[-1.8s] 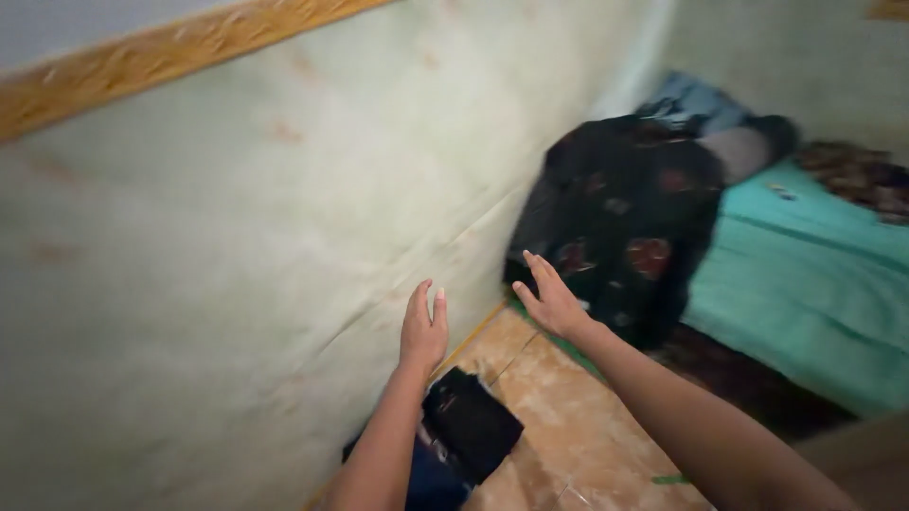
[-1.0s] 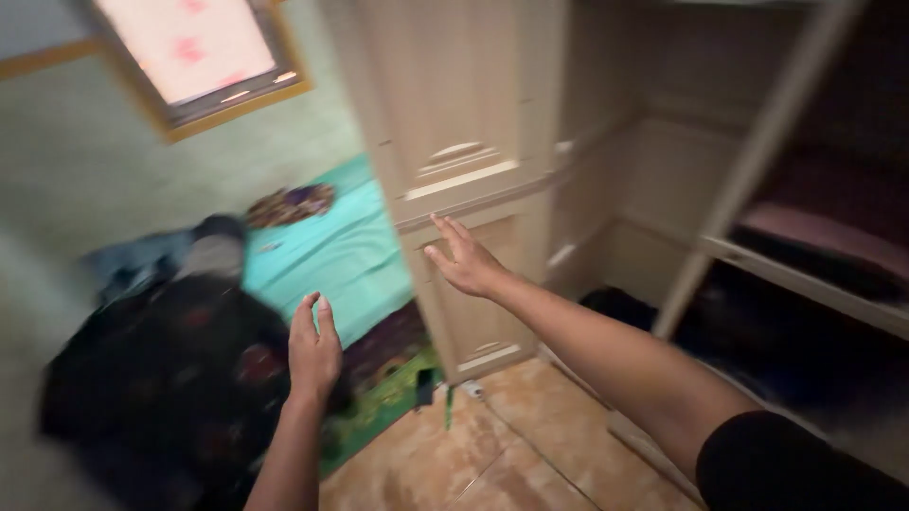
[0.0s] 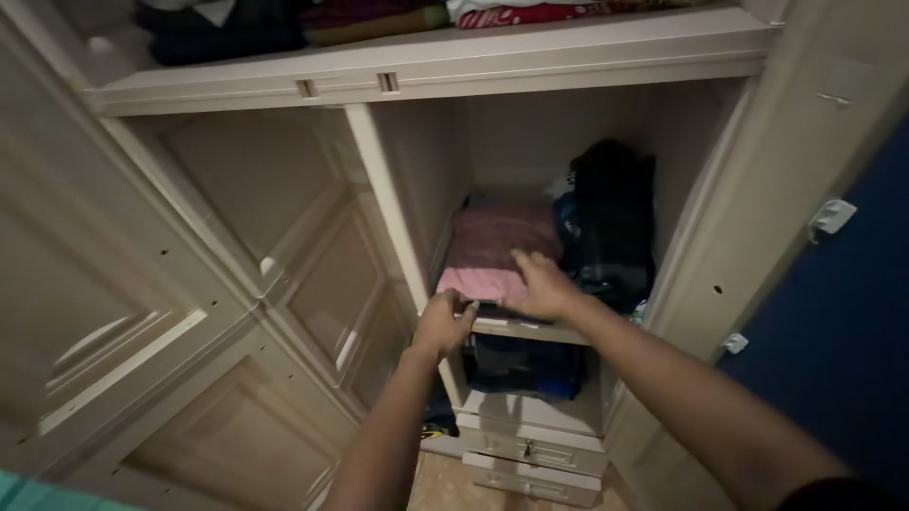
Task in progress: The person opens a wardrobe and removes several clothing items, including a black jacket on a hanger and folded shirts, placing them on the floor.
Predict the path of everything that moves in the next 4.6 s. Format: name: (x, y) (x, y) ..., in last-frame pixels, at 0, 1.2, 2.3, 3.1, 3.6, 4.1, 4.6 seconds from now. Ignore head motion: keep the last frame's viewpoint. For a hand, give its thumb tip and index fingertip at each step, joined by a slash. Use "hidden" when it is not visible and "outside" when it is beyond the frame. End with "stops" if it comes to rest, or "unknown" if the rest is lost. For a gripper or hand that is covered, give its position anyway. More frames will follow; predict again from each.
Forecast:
stack of folded clothes with pink top: (500, 253) (478, 226) (457, 364) outside outside outside outside
left hand: (475, 306)/(463, 299) (487, 292)/(502, 300) (392, 330)/(440, 318) outside/(293, 505) outside outside unknown
right hand: (505, 302)/(516, 247) (516, 251)/(531, 230) (527, 338)/(517, 337) (407, 434)/(400, 422) outside outside outside

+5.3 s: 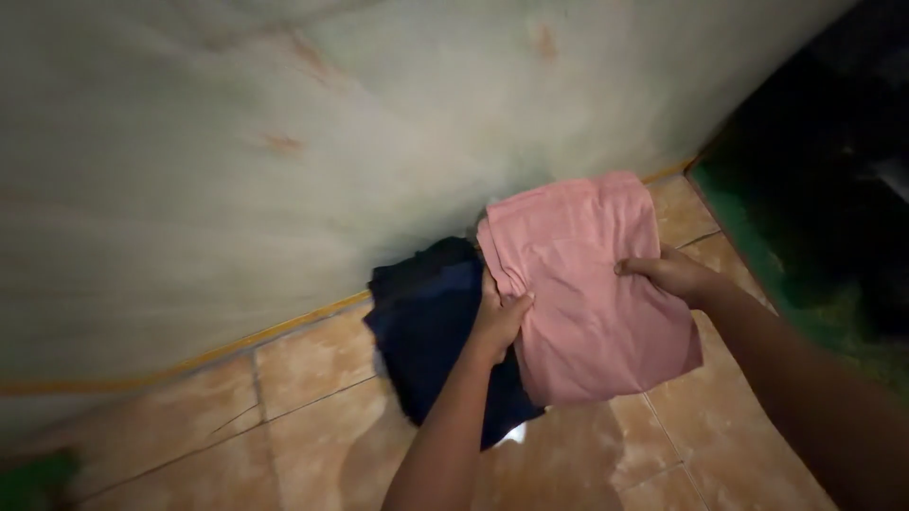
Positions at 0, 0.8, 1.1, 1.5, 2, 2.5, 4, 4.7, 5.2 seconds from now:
stack of folded clothes with pink top: (588, 288) (559, 341) (559, 341) (559, 341) (559, 341) hidden hidden hidden hidden
left hand: (532, 296)/(493, 263) (567, 324)/(536, 296) (648, 284)/(615, 251) (858, 362)/(810, 300) outside unknown
right hand: (620, 265)/(615, 252) (653, 306)/(687, 272) (756, 291)/(795, 262) outside outside unknown

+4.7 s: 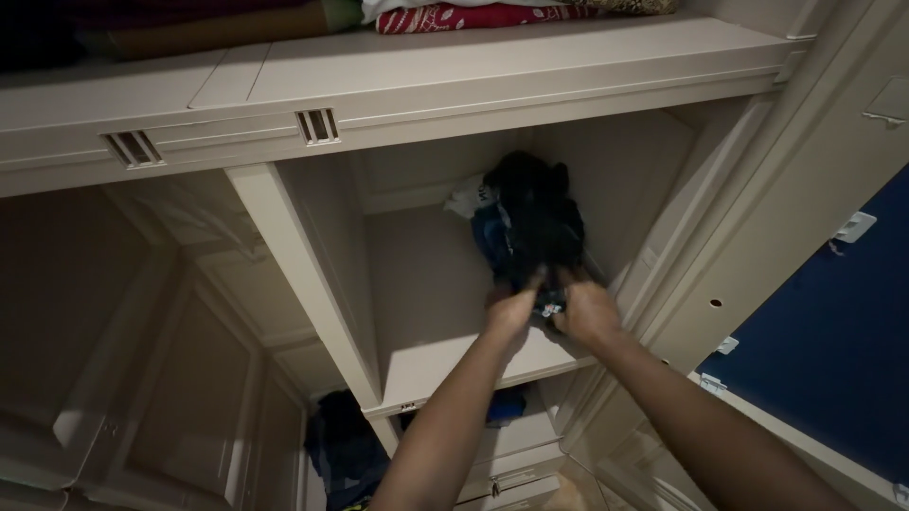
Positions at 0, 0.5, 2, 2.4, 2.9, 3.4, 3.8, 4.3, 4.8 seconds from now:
bundle of dark clothes: (531, 234) (525, 249) (480, 287) (485, 272) (480, 275) (484, 287) (488, 297) (487, 304) (522, 321)
left hand: (539, 268)/(519, 277) (482, 268)/(530, 280) (443, 296)/(456, 291) (445, 266)/(461, 268) (436, 260)/(449, 242) (442, 264)/(453, 249) (447, 265)/(461, 259) (433, 292)/(447, 295) (470, 291)/(469, 287)
right hand: (556, 319)/(564, 280) (557, 343)/(554, 288) (505, 253)/(504, 197) (514, 210)/(521, 185) (487, 218)/(490, 191) (485, 208)/(495, 183) (494, 237)/(501, 236) (509, 243)/(503, 256) (576, 267)/(545, 282)

